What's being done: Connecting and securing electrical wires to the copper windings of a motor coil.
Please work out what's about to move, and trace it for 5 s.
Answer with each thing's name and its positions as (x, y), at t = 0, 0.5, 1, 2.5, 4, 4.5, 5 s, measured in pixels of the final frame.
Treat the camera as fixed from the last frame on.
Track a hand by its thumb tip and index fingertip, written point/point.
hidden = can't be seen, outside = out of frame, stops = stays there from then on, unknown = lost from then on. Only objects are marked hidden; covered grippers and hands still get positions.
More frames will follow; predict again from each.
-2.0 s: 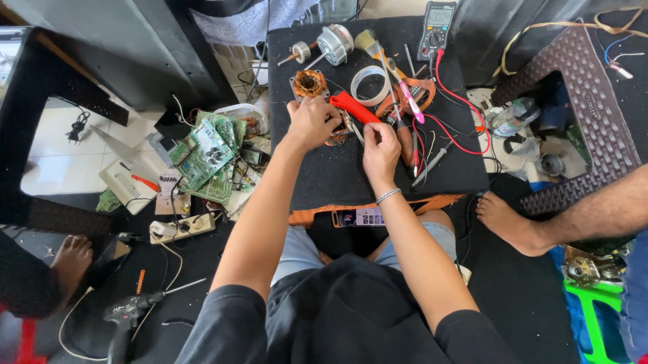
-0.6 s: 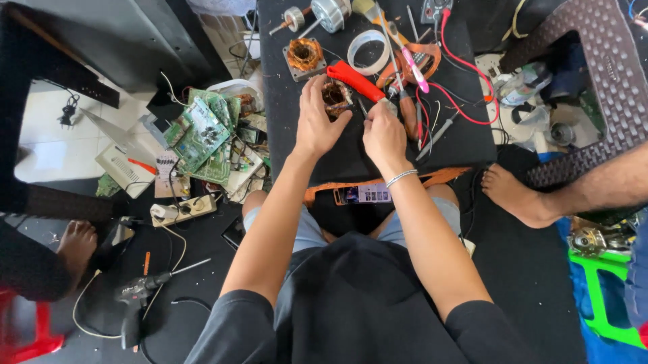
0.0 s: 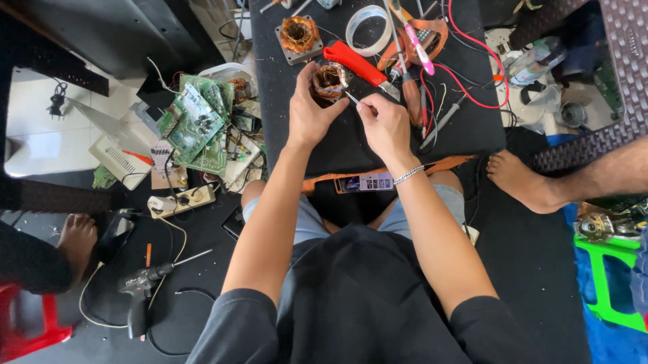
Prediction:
round copper-wound motor coil: (329, 82) (329, 83) (331, 81) (335, 90) stops
slim flat metal tool: (353, 98) (350, 96) (351, 96) (371, 100) stops
left hand: (344, 103)/(313, 64) (345, 104)/(311, 65) (343, 107)/(311, 61) (333, 84)/(332, 80) (334, 88)/(335, 84) (333, 87)/(336, 81) (336, 77)/(339, 74)
right hand: (363, 107)/(363, 108) (360, 103)/(360, 104) (362, 102)/(358, 111) (374, 107)/(375, 107) stops

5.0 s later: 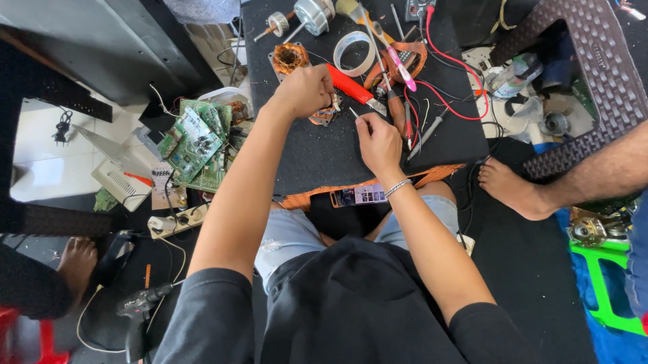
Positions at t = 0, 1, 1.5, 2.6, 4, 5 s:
round copper-wound motor coil: (323, 109) (323, 111) (324, 107) (323, 100) (318, 97) (319, 96)
slim flat metal tool: (354, 113) (341, 108) (340, 106) (330, 62) (344, 101) (337, 109)
left hand: (321, 95)/(324, 92) (325, 103)/(326, 95) (323, 102)/(326, 97) (339, 113)/(330, 113) (329, 104)/(323, 102) (326, 102)/(325, 105)
right hand: (361, 122)/(362, 123) (336, 120)/(338, 119) (339, 119)/(341, 121) (327, 84)/(326, 86) (346, 110)/(344, 100) (341, 116)/(339, 114)

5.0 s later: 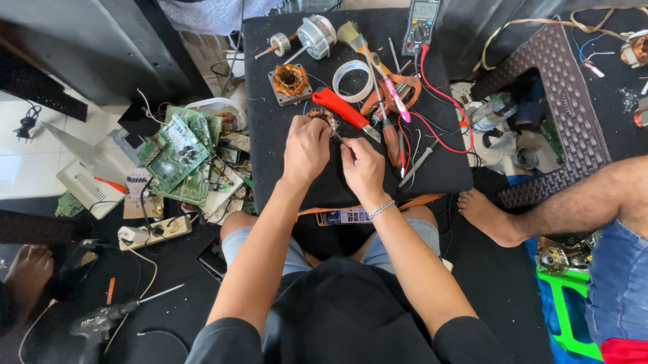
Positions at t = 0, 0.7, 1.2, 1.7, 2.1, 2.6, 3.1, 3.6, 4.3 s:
slim flat metal tool: (338, 138) (338, 137) (342, 132) (342, 131) (346, 128) (344, 129) (347, 152) (343, 157) (338, 157)
left hand: (329, 129)/(326, 133) (332, 131)/(330, 133) (326, 125)/(322, 125) (321, 125)/(320, 124) (334, 138)/(331, 129) (331, 136)/(328, 131) (342, 146)/(316, 107) (342, 145)/(301, 101) (317, 125)/(306, 117)
right hand: (343, 145)/(340, 142) (338, 146)/(337, 147) (342, 144)/(343, 142) (343, 143)/(343, 140) (345, 140)/(345, 137) (343, 141)/(343, 139) (349, 144)/(357, 129) (346, 142)/(350, 130) (340, 143)/(342, 132)

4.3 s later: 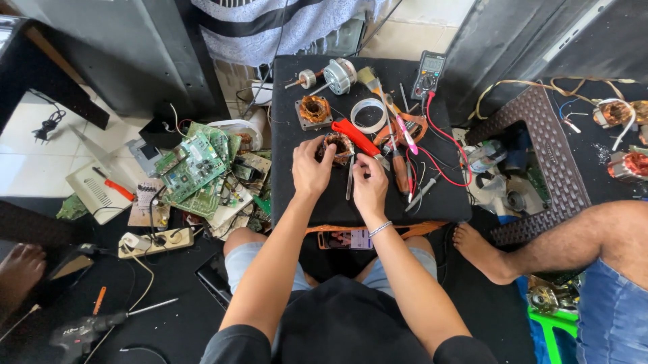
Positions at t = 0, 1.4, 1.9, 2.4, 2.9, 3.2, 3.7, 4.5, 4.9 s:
thin strand of wire: hidden (462, 160) (477, 152) (364, 183) (338, 189) (395, 193) (363, 197) (355, 172) (353, 175)
left hand: (334, 147)/(325, 140) (333, 144)/(334, 132) (366, 163)/(363, 152) (329, 117)/(346, 133) (263, 107)/(284, 122) (328, 163)/(327, 176) (362, 208)/(357, 218) (324, 151)/(321, 144) (328, 144)/(328, 134)
right hand: (353, 166)/(355, 156) (457, 163)/(459, 163) (485, 157)/(479, 151) (388, 213)/(376, 208) (395, 227)/(386, 226) (416, 217)/(410, 201) (369, 191)/(360, 194) (364, 173)/(358, 170) (358, 179)/(354, 174)

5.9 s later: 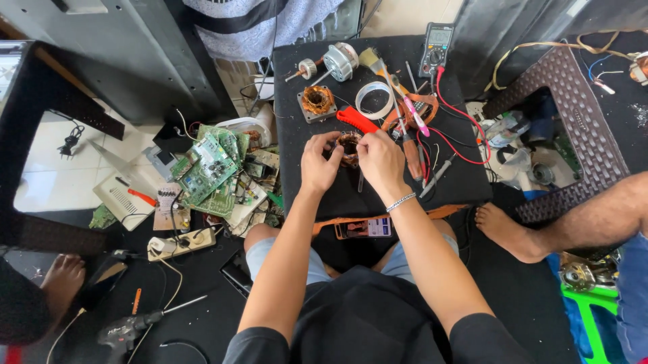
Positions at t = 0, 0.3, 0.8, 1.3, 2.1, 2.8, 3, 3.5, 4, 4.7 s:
thin strand of wire: (356, 148) hidden hidden hidden hidden hidden hidden hidden (336, 132) (338, 134)
left hand: (341, 151)/(339, 136) (344, 153)/(341, 135) (347, 157)/(341, 138) (347, 157)/(341, 139) (328, 150)/(341, 137) (332, 146)/(339, 138) (333, 147)/(340, 138) (333, 142)/(337, 139) (326, 134)/(328, 134) (328, 129)/(332, 130)
right hand: (360, 147)/(362, 147) (358, 144)/(359, 147) (356, 143)/(357, 146) (354, 145)/(356, 148) (353, 142)/(353, 137) (351, 144)/(350, 141) (349, 144)/(350, 139) (348, 144)/(350, 138) (351, 137)/(340, 127) (348, 135)/(342, 133)

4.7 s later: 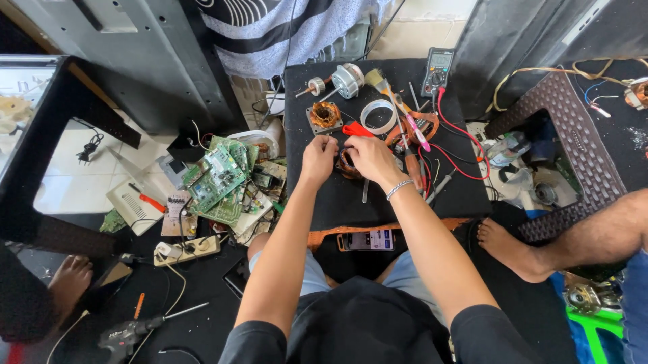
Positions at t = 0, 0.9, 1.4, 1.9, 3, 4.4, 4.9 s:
round copper-wound motor coil: (347, 163) (347, 163) (357, 158) (357, 156) (358, 154) (358, 155) (354, 150)
thin strand of wire: (341, 148) (345, 149) hidden hidden hidden hidden (359, 179)
left hand: (332, 143)/(336, 144) (341, 155)/(340, 151) (361, 172)/(359, 142) (356, 150)/(358, 144) (356, 150)/(357, 143) (356, 150)/(358, 144) (351, 149)/(353, 127)
right hand: (350, 149)/(345, 147) (348, 149)/(347, 145) (363, 148)/(359, 150) (365, 151)/(361, 152) (359, 152)/(362, 147) (363, 156)/(364, 145) (361, 148)/(361, 148)

